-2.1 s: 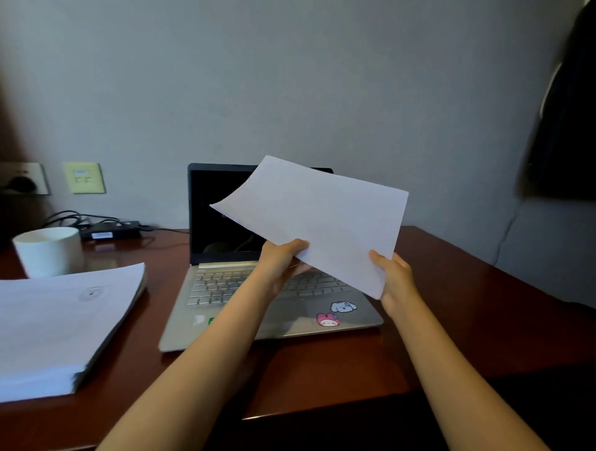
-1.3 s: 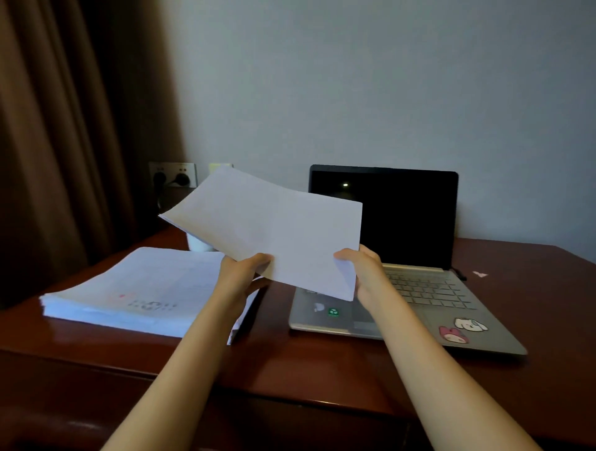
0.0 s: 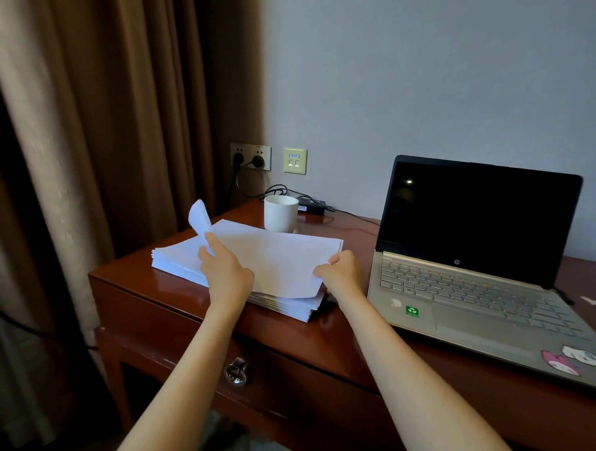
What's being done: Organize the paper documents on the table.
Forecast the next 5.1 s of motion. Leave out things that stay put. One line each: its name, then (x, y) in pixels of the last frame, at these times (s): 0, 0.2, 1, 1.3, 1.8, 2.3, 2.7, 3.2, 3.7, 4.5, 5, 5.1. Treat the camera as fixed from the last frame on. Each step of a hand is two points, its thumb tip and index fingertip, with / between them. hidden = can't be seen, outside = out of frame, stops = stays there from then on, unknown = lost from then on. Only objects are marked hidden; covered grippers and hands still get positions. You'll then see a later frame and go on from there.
blank white paper sheet: (265, 259) (265, 258) (242, 265) (242, 265) (242, 265) (242, 265) (242, 265) (242, 265) hidden hidden hidden hidden
printed sheets with photo table: hidden hidden hidden hidden hidden hidden hidden hidden (493, 198) (493, 198) (478, 223) (479, 224)
left hand: (239, 271)/(205, 233) (240, 265)/(218, 218) (371, 251)/(368, 218) (436, 267)/(428, 232) (521, 291)/(512, 255) (586, 305)/(579, 273) outside outside (557, 147)/(550, 145) (484, 197)/(486, 207) (465, 215)/(461, 225) (466, 216)/(463, 227)
right hand: (318, 270)/(329, 260) (322, 279)/(328, 273) (408, 264)/(414, 241) (458, 276)/(465, 251) (547, 300)/(556, 276) outside outside outside (593, 177)/(586, 176) (504, 229)/(504, 233) (477, 237)/(483, 241) (472, 234)/(477, 238)

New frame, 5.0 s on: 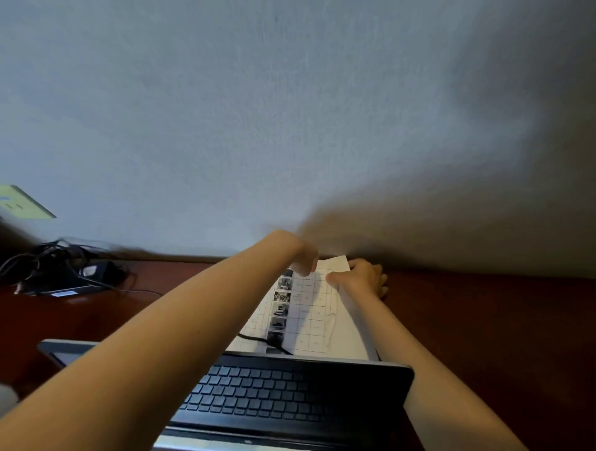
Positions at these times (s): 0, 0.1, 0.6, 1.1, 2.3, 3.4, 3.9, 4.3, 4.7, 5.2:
printed sheets with photo table: (303, 312) (304, 312) (343, 312) (471, 376) outside outside outside outside hidden hidden
left hand: (301, 265)/(306, 265) (303, 266)/(309, 266) (315, 268)/(324, 264) (417, 291)/(429, 292) outside outside outside outside outside outside
right hand: (331, 273)/(345, 268) (325, 271)/(334, 268) (374, 290)/(380, 282) (510, 315)/(518, 308) outside outside outside outside outside outside

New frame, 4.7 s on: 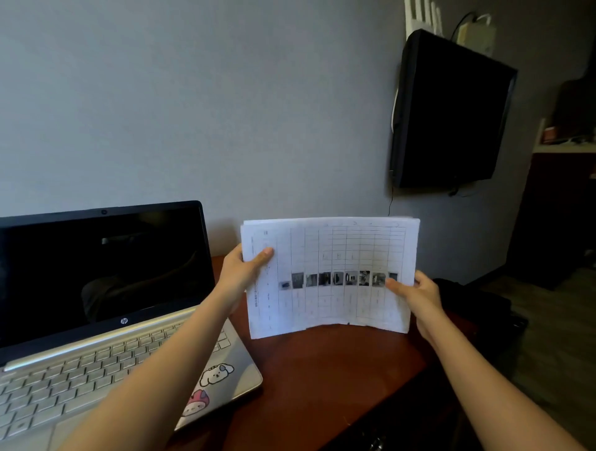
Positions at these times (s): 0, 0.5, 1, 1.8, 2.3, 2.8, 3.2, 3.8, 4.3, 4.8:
printed sheets with photo table: (331, 276) (329, 277) (290, 265) (65, 288) outside outside outside outside outside outside
left hand: (271, 250)/(267, 245) (270, 268)/(267, 262) (217, 267)/(220, 261) outside outside unknown
right hand: (384, 282)/(391, 272) (386, 288)/(385, 284) (349, 286)/(349, 280) (158, 310)/(159, 301) outside outside outside outside outside outside

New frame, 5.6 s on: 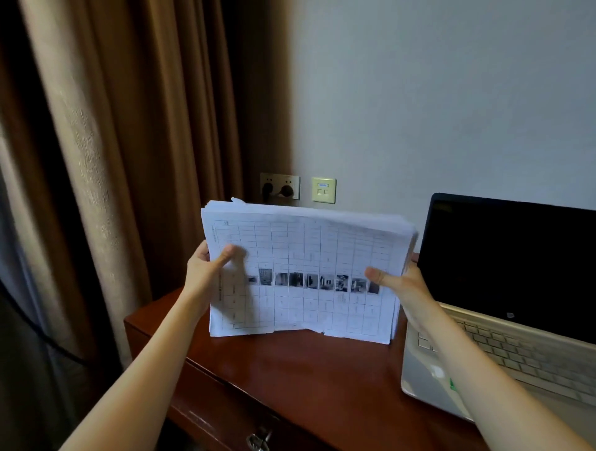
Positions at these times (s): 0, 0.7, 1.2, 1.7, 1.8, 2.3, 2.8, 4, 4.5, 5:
printed sheets with photo table: (305, 278) (325, 258) (309, 243) (321, 229) (318, 228) (319, 245) (346, 230) (303, 269) (311, 254) (296, 224)
thick stack of white papers: (305, 274) (325, 258) (309, 242) (317, 226) (313, 224) (310, 240) (341, 229) (297, 264) (306, 253) (292, 222)
left hand: (239, 240)/(231, 237) (246, 269)/(244, 265) (266, 218)/(254, 210) (288, 200)/(282, 191) (285, 191)/(274, 180) (291, 211)/(287, 202) (282, 263)/(277, 259) (250, 259)/(244, 248) (256, 260)/(251, 253) (260, 220)/(247, 219)
right hand: (352, 266)/(366, 251) (376, 252)/(385, 249) (373, 286)/(371, 268) (367, 250)/(370, 232) (357, 242)/(362, 225) (342, 236)/(351, 222) (371, 225)/(375, 227) (357, 277)/(358, 248) (368, 248)/(379, 243) (363, 272)/(356, 255)

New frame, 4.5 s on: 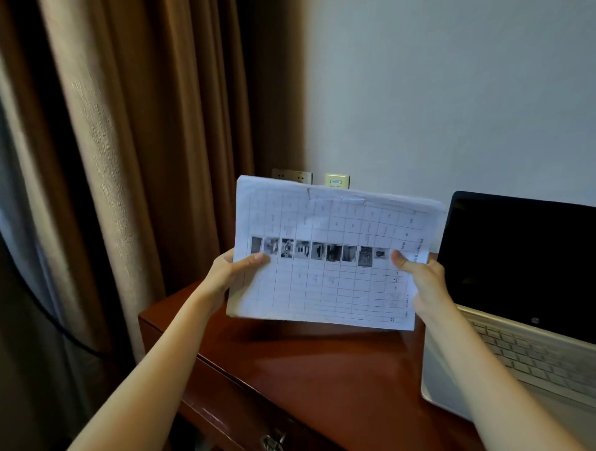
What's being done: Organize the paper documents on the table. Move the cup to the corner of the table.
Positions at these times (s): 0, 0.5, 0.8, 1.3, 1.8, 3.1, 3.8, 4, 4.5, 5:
printed sheets with photo table: (328, 253) (313, 222) (328, 226) (327, 236) (282, 256) (274, 270) (278, 266) (278, 266) (267, 268) (267, 268)
thick stack of white papers: (328, 253) (313, 222) (327, 226) (328, 236) (282, 261) (273, 280) (276, 275) (276, 275) (266, 276) (266, 276)
left hand: (271, 258)/(266, 250) (276, 217)/(263, 216) (295, 204)/(290, 198) (294, 243)/(291, 234) (252, 238)/(240, 243) (202, 279)/(200, 269) (207, 278)/(204, 265) (206, 279)/(204, 262) (293, 266)/(290, 244) (364, 266)/(347, 247)
right hand: (387, 248)/(398, 242) (384, 273)/(374, 255) (356, 267)/(363, 250) (347, 279)/(353, 262) (312, 278)/(312, 267) (284, 287)/(301, 292) (283, 282)/(300, 277) (294, 280)/(303, 283) (368, 288)/(368, 290) (371, 252)/(364, 251)

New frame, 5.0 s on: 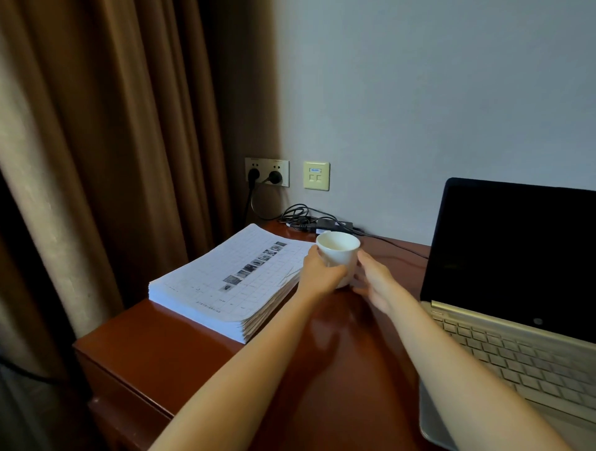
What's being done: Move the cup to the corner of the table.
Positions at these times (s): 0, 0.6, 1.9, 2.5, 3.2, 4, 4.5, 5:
white ceramic cup: (337, 258) (339, 275) outside outside outside outside outside outside
left hand: (348, 270)/(329, 247) (367, 277)/(314, 247) outside outside outside outside outside outside
right hand: (356, 251)/(347, 249) (364, 268)/(358, 277) outside outside outside outside outside outside

